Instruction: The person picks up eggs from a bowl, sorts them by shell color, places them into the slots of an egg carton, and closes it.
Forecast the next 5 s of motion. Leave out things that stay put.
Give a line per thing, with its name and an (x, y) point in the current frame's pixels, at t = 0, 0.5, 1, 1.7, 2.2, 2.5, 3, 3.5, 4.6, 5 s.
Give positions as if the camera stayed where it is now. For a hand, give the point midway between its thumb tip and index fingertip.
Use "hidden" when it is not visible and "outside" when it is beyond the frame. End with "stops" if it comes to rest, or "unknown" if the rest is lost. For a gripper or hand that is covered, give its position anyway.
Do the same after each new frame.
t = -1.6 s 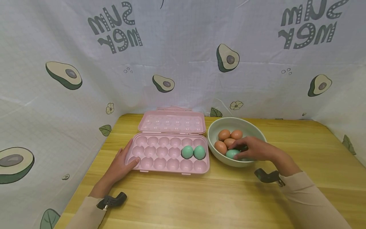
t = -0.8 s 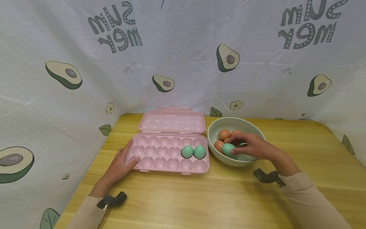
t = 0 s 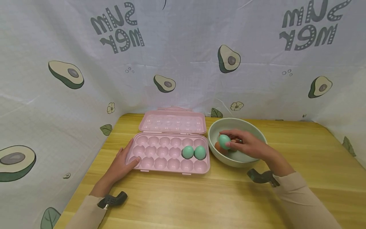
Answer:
mint green egg: (225, 142) (219, 138) (210, 137) (196, 138) (189, 138) (186, 138) (183, 138) (179, 142) (177, 148) (176, 150)
right hand: (231, 140) (225, 136) (216, 136) (202, 137) (195, 137) (192, 136) (187, 136) (184, 141) (181, 146) (181, 147)

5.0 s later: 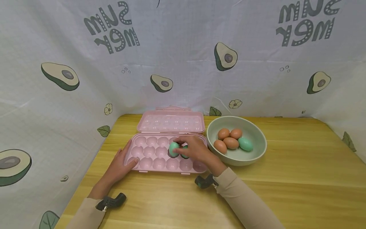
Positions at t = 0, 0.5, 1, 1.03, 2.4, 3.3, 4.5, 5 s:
right hand: (179, 147) (180, 145) (181, 143) (182, 143) (199, 134) (222, 133) (246, 134) (249, 135)

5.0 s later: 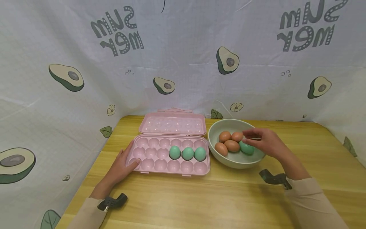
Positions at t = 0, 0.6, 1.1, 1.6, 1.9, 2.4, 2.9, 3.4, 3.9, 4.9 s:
mint green egg: (246, 148) (246, 148) (246, 147) (246, 147) (245, 147) (245, 147) (245, 148) (245, 147) (245, 146) (239, 139)
right hand: (250, 138) (250, 141) (250, 142) (249, 145) (248, 145) (248, 146) (249, 147) (248, 147) (249, 145) (245, 136)

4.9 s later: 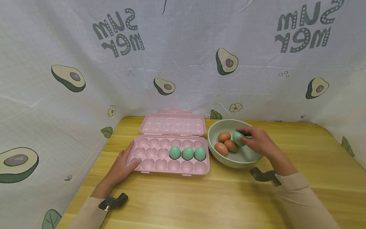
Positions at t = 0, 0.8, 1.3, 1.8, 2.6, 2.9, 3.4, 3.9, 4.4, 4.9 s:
mint green egg: (238, 139) (227, 134) (218, 132) (207, 131) (186, 131) (179, 133) (173, 132) (171, 136) (166, 142) (164, 145)
right hand: (244, 135) (233, 130) (224, 128) (214, 128) (192, 129) (185, 130) (178, 130) (176, 133) (171, 139) (169, 142)

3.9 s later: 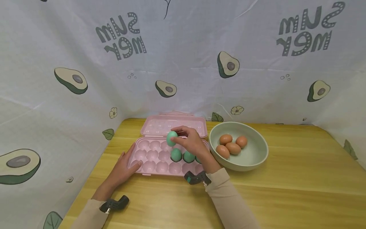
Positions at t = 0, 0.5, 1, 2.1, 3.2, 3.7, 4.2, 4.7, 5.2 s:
mint green egg: (172, 139) (167, 144) (165, 148) (164, 152) stops
right hand: (177, 135) (172, 141) (171, 145) (170, 149) (173, 145) (180, 140) (202, 137) (217, 139) (226, 142)

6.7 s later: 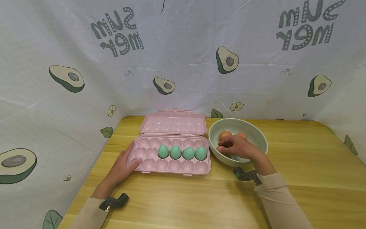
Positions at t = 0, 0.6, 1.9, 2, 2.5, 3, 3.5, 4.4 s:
brown egg: (222, 149) (222, 149) (222, 144) (221, 143) (220, 142) (217, 142) (215, 143) (204, 151)
right hand: (226, 149) (226, 149) (226, 142) (226, 141) (226, 139) (223, 139) (221, 140) (209, 149)

